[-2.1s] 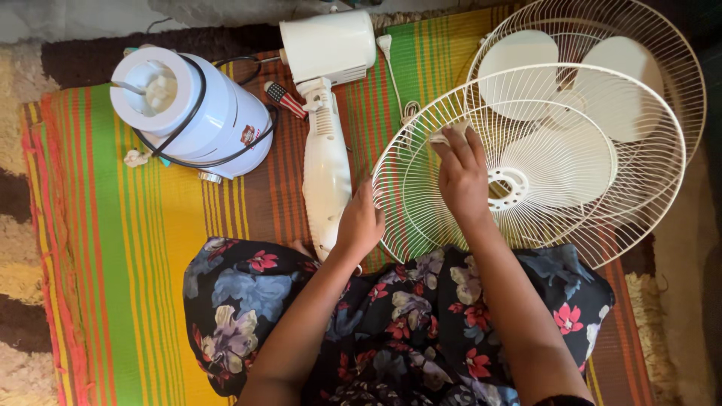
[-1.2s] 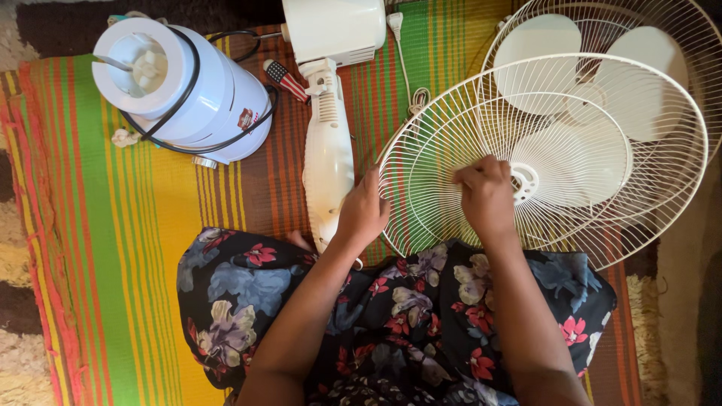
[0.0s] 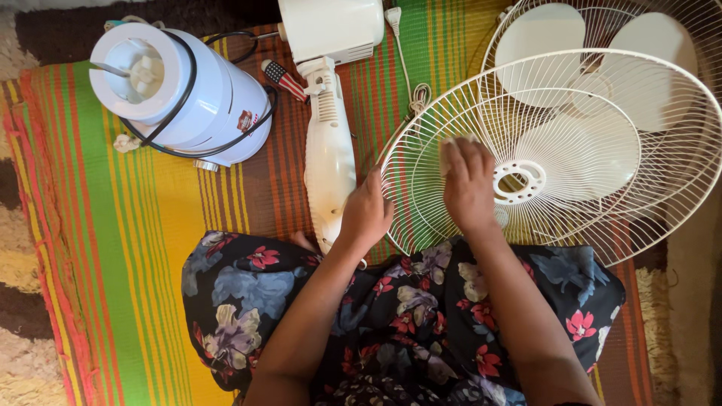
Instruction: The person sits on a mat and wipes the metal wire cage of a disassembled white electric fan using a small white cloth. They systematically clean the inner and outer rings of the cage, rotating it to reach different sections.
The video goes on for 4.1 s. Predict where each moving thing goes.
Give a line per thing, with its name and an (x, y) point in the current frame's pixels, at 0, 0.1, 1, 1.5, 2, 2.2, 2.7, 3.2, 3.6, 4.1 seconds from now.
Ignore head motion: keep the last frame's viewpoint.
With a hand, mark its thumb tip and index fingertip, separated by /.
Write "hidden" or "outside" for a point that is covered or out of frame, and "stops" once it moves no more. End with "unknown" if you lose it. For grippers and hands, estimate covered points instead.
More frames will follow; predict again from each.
small white cloth: (453, 143) (441, 153) (471, 187) (433, 185) (438, 185) (463, 188) (425, 192) (432, 179) (478, 175) (435, 186)
right hand: (456, 161)/(450, 141) (444, 165)/(436, 152) (476, 186)/(465, 185) (442, 183)/(429, 182) (447, 184)/(437, 182) (470, 185)/(461, 182) (430, 189)/(424, 186) (432, 178)/(433, 174) (476, 176)/(479, 166) (437, 187)/(435, 178)

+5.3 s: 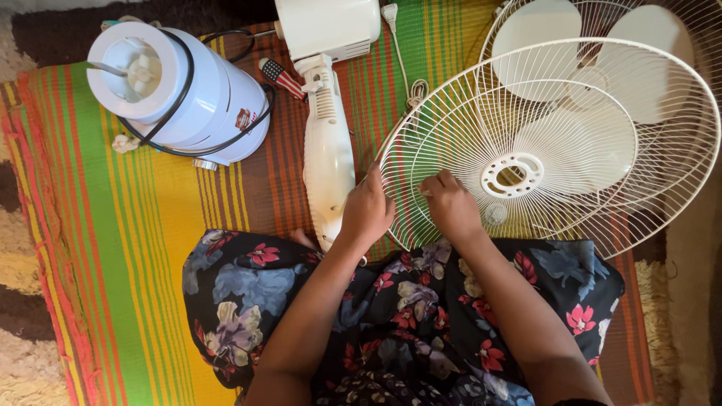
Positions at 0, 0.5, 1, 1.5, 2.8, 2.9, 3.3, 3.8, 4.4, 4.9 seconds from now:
small white cloth: (426, 191) (417, 199) (397, 208) (380, 228) (392, 195) (389, 199) (390, 203) (395, 187) (405, 181) (390, 195)
left hand: (388, 198)/(376, 162) (381, 194)/(372, 160) (383, 195)/(372, 158) (377, 183)/(371, 161) (380, 176)/(378, 167) stops
right hand: (427, 188)/(425, 187) (417, 197)/(418, 189) (397, 211)/(397, 198) (385, 233)/(381, 208) (392, 212)/(393, 183) (388, 215)/(387, 187) (394, 213)/(387, 187) (404, 200)/(396, 173) (386, 202)/(394, 173) (396, 203)/(392, 180)

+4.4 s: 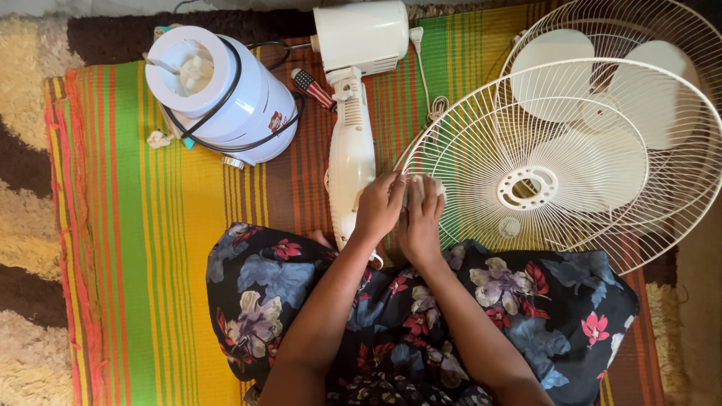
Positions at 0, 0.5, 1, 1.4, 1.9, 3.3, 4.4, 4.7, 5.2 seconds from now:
white wire fan cage with open hub ring: (560, 170) (558, 171) (554, 172) (556, 173) (556, 175) (558, 169) (544, 167) stops
small white cloth: (424, 187) (409, 199) (420, 179) (432, 181) (410, 187) (409, 249) (402, 230) (417, 220) (403, 228)
left hand: (401, 179)/(403, 174) (398, 179)/(400, 174) (398, 178)/(400, 177) (402, 181)/(401, 175) (399, 181)/(400, 178) (406, 193)/(412, 178) (383, 182)/(397, 169) stops
right hand: (404, 208)/(415, 179) (415, 207)/(412, 185) (411, 202)/(412, 177) (421, 202)/(425, 173) (396, 218)/(407, 182) (417, 264)/(412, 244) (397, 235)/(399, 222) (411, 216)/(417, 211) (397, 230)/(400, 219)

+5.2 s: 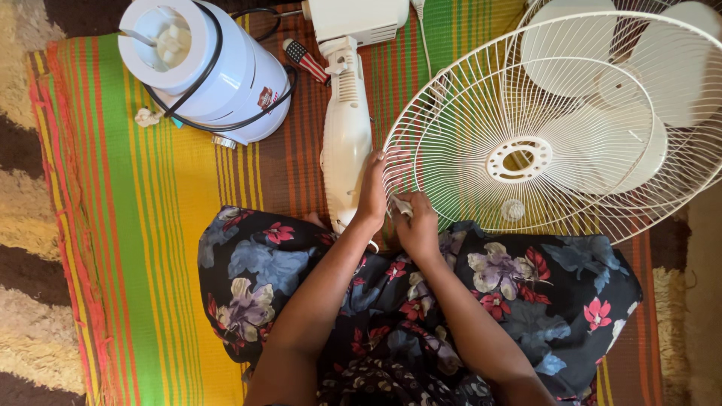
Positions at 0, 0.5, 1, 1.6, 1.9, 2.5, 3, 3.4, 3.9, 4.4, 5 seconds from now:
white wire fan cage with open hub ring: (555, 136) (554, 136) (556, 136) (554, 137) (555, 137) (555, 137) (556, 136) (556, 136) (562, 151) (571, 157) (581, 155)
small white cloth: (403, 206) (410, 201) (408, 199) (411, 196) (426, 189) (397, 208) (423, 183) (391, 199) (377, 218) (381, 226) (391, 226)
left hand: (381, 156)/(396, 149) (381, 154)/(399, 149) (383, 156)/(398, 148) (380, 157)/(396, 149) (381, 156)/(398, 149) (380, 156)/(395, 150) (381, 156)/(399, 149) (380, 156)/(396, 151) (410, 144)/(402, 113) (397, 152)/(407, 130) (400, 164)/(409, 141)
right hand: (397, 209)/(400, 197) (402, 200)/(408, 193) (404, 200)/(405, 185) (400, 192)/(406, 184) (417, 182)/(423, 177) (397, 216)/(390, 193) (422, 178)/(424, 169) (386, 214)/(390, 177) (384, 226)/(385, 195) (381, 235)/(388, 209) (390, 234)/(393, 205)

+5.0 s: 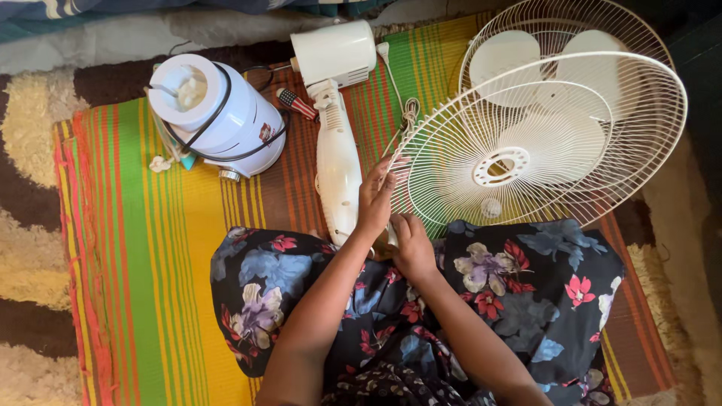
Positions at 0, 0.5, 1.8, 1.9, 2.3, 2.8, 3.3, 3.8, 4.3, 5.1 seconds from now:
white wire fan cage with open hub ring: (534, 149) (516, 145) (510, 138) stops
small white cloth: (391, 236) (391, 228) (392, 215) (394, 215) (400, 201) (388, 201) (391, 208) (408, 192) (383, 202) (396, 195)
left hand: (394, 174)/(400, 157) (373, 163)/(388, 155) (372, 155)/(387, 149) (373, 156)/(389, 151) (371, 154)/(388, 149) stops
right hand: (391, 245)/(392, 215) (383, 231)/(383, 222) (394, 221)/(387, 204) (389, 220)/(389, 211) (400, 208)/(399, 193) (391, 212)/(389, 185) (385, 210)/(383, 200) (406, 194)/(410, 184) (388, 213)/(381, 185) (392, 196)/(395, 186)

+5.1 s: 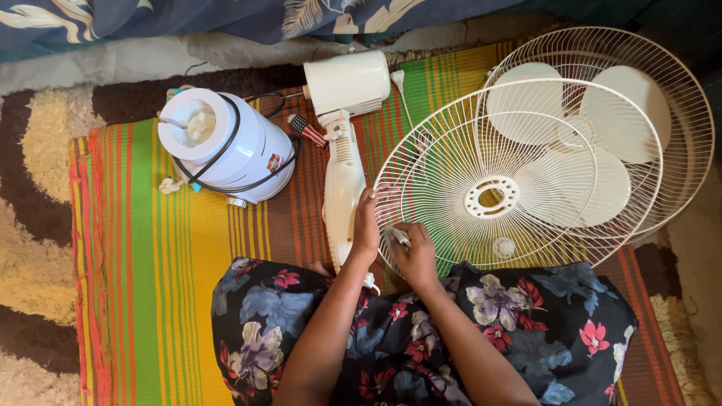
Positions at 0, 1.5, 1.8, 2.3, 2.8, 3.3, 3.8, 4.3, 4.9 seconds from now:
white wire fan cage with open hub ring: (516, 180) (515, 181) (515, 181) (517, 181) (512, 188) (523, 197) (524, 207) (554, 236) (544, 218)
small white cloth: (398, 237) (407, 230) (384, 245) (395, 243) (402, 231) (391, 254) (392, 275) (407, 276) (422, 278)
left hand: (373, 193)/(388, 186) (373, 195)/(388, 187) (371, 193)/(388, 188) (371, 193)/(388, 188) (369, 198)/(385, 192) (378, 206)/(393, 199) (383, 216)/(394, 208) (404, 246)/(414, 235) (396, 234)/(413, 228)
right hand: (393, 238)/(397, 228) (406, 234)/(408, 221) (383, 254)/(382, 228) (387, 244)/(384, 232) (404, 241)/(404, 220) (393, 263)/(388, 239) (390, 283)/(391, 260) (422, 304)/(416, 283) (423, 285)/(420, 269)

